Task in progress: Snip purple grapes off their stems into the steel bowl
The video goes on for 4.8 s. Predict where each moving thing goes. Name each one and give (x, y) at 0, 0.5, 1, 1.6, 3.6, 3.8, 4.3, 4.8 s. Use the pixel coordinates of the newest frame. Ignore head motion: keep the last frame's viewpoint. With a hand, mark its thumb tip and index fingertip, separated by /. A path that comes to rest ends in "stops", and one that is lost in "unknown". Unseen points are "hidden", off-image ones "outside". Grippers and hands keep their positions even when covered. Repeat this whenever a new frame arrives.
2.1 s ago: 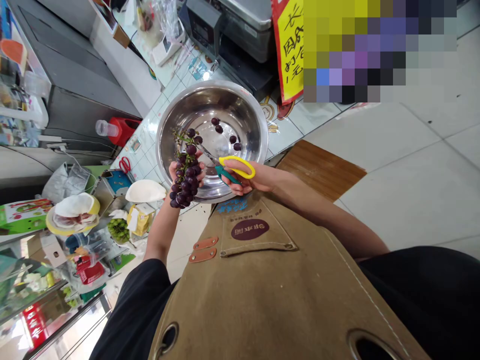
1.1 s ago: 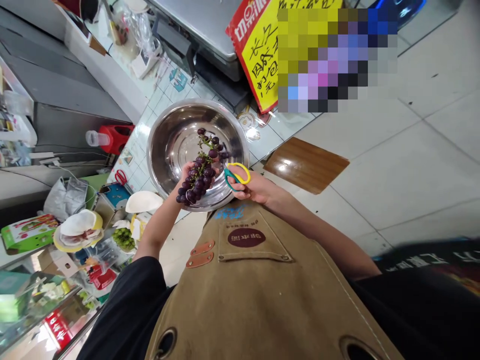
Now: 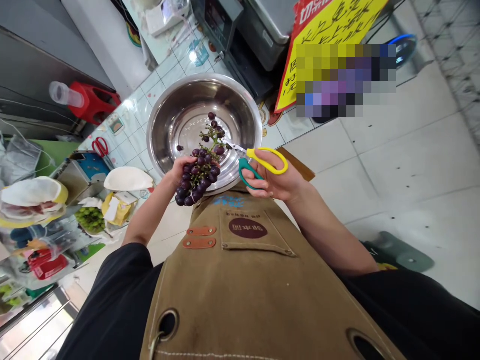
bunch of purple grapes: (199, 173) (200, 175) (203, 166) (191, 166) (200, 160) (201, 166) (191, 176) (185, 170)
scissors with yellow and green handles: (248, 158) (242, 161) (232, 147) (250, 166) (248, 155) (244, 146) (229, 137) (217, 148)
left hand: (194, 158)/(214, 157) (197, 163)/(216, 165) (201, 153)/(214, 156) (185, 147)/(208, 147) (194, 149)/(210, 150) (195, 154)/(210, 154) (183, 164)/(200, 159) (169, 156)/(177, 157)
right hand: (250, 148)/(252, 171) (242, 151)/(245, 173) (228, 136)/(236, 153) (260, 158)/(252, 183) (242, 148)/(237, 162) (220, 151)/(233, 148) (216, 150)/(224, 143) (208, 156)/(218, 158)

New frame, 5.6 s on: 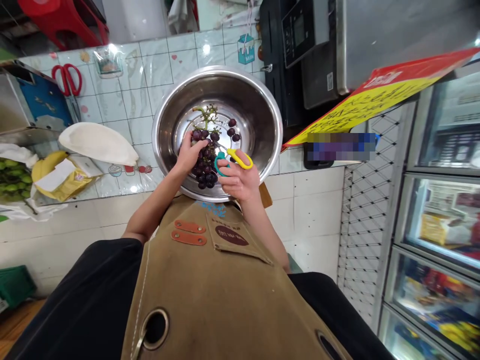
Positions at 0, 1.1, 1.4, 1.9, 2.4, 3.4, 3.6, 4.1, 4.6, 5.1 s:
bunch of purple grapes: hidden (204, 151) (204, 151) (203, 151) (202, 149) (200, 153) (194, 154) (196, 155) stops
scissors with yellow and green handles: (227, 157) (229, 175) (231, 172) (231, 173) (234, 171) (243, 175) (241, 176) (235, 175) (230, 176) (237, 174)
right hand: (233, 150)/(228, 161) (224, 181)/(236, 187) (224, 175)/(239, 186) (228, 176)/(242, 188) (239, 164)/(235, 189) (241, 184)/(254, 192) (245, 180)/(249, 192) (237, 180)/(242, 191) (231, 183)/(239, 191) (259, 160)/(245, 195)

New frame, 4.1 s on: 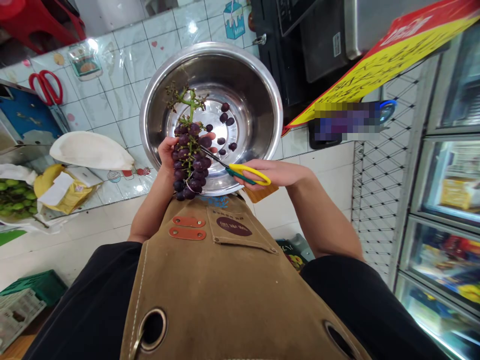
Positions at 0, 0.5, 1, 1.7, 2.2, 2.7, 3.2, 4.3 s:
bunch of purple grapes: (191, 152) (194, 153) (194, 154) (198, 155) (204, 158) (210, 143) (206, 137) (201, 140)
scissors with yellow and green handles: (234, 170) (229, 171) (237, 169) (238, 174) (233, 171) (235, 156) (261, 171) (263, 148)
left hand: (178, 132)/(204, 128) (185, 135)/(205, 129) (184, 141)/(201, 133) (184, 140)/(198, 134) (196, 150)/(207, 130) (213, 131)/(220, 121) (216, 124)/(223, 117) (202, 120)/(203, 119)
right hand: (237, 175)/(244, 186) (231, 179)/(241, 185) (259, 151)/(247, 190) (257, 162)/(243, 191) (248, 160)/(243, 182) (241, 153)/(243, 162) (286, 171)/(250, 188) (267, 146)/(241, 155)

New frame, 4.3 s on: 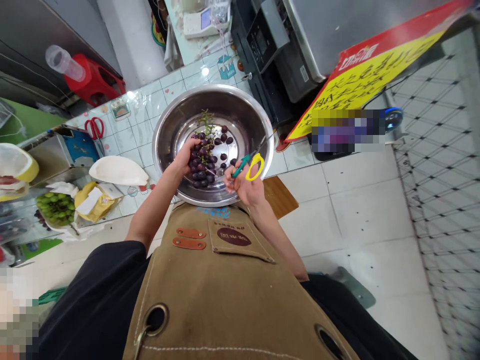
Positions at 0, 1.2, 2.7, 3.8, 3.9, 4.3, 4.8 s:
bunch of purple grapes: (203, 157) (191, 155) (178, 154) (181, 154) (181, 153) (182, 154) (180, 149)
scissors with yellow and green handles: (252, 160) (213, 168) (216, 186) (217, 183) (216, 183) (218, 181) (214, 179)
left hand: (201, 141)/(204, 140) (180, 140)/(191, 136) (165, 151)/(177, 136) (173, 165)/(170, 132) (173, 162)/(171, 130) (168, 150)/(175, 130) (167, 143)/(179, 131)
right hand: (253, 158)/(236, 168) (225, 159)/(222, 184) (224, 182)/(230, 205) (224, 180)/(228, 202) (222, 181)/(228, 202) (224, 177)/(227, 198) (227, 173)/(221, 200)

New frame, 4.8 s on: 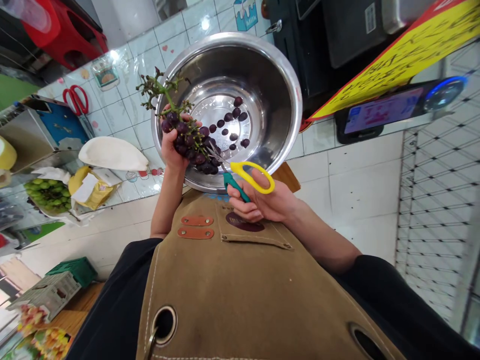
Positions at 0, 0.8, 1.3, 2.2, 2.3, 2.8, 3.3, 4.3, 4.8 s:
bunch of purple grapes: (187, 132) (204, 116) (203, 112) (206, 110) (205, 110) (210, 107) (207, 103) (193, 109) (186, 111)
scissors with yellow and green handles: (233, 172) (247, 150) (240, 163) (237, 160) (238, 160) (243, 159) (249, 160) (252, 179) (239, 175)
left hand: (171, 125)/(184, 107) (188, 97)/(204, 91) (189, 98)/(197, 73) (192, 82)/(203, 68) (191, 83)/(204, 68) (193, 82)/(208, 65) (194, 87)/(214, 73) (186, 95)/(192, 66) (187, 107)/(185, 79)
right hand: (253, 167)/(240, 196) (262, 143)/(246, 174) (245, 156)/(245, 186) (233, 156)/(243, 176) (234, 156)/(245, 177) (238, 155)/(245, 178) (248, 157)/(252, 180) (268, 187)/(248, 201) (237, 182)/(243, 196)

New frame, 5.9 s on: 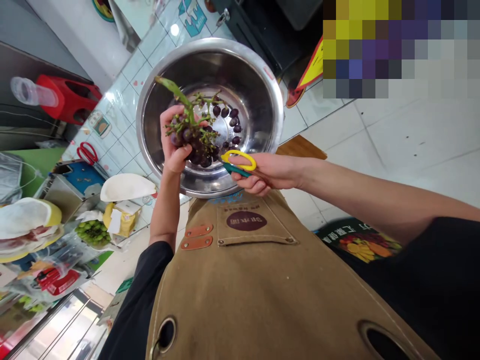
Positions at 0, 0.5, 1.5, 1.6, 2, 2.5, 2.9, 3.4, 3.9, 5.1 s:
bunch of purple grapes: (191, 131) (192, 122) (166, 127) (163, 125) (172, 129) (173, 119) (199, 95) (194, 94) (180, 94) (188, 92)
scissors with yellow and green handles: (229, 161) (232, 155) (450, 105) (336, 118) (236, 171) (226, 168) (232, 144) (248, 145) (236, 151) (232, 142)
left hand: (188, 147)/(183, 113) (176, 109)/(174, 88) (142, 125)/(144, 92) (142, 125)/(144, 93) (147, 124)/(167, 93) (156, 123)/(163, 88) (184, 83)/(194, 71) (177, 75)/(195, 71) (172, 80)/(180, 60) (173, 67)/(187, 59)
right hand: (222, 152)/(238, 176) (226, 147)/(238, 172) (432, 69)/(359, 137) (377, 96)/(330, 149) (246, 186)/(243, 192) (224, 170)/(236, 188) (227, 143)/(234, 158) (248, 138)/(248, 167) (233, 150)/(241, 174) (229, 142)/(237, 158)

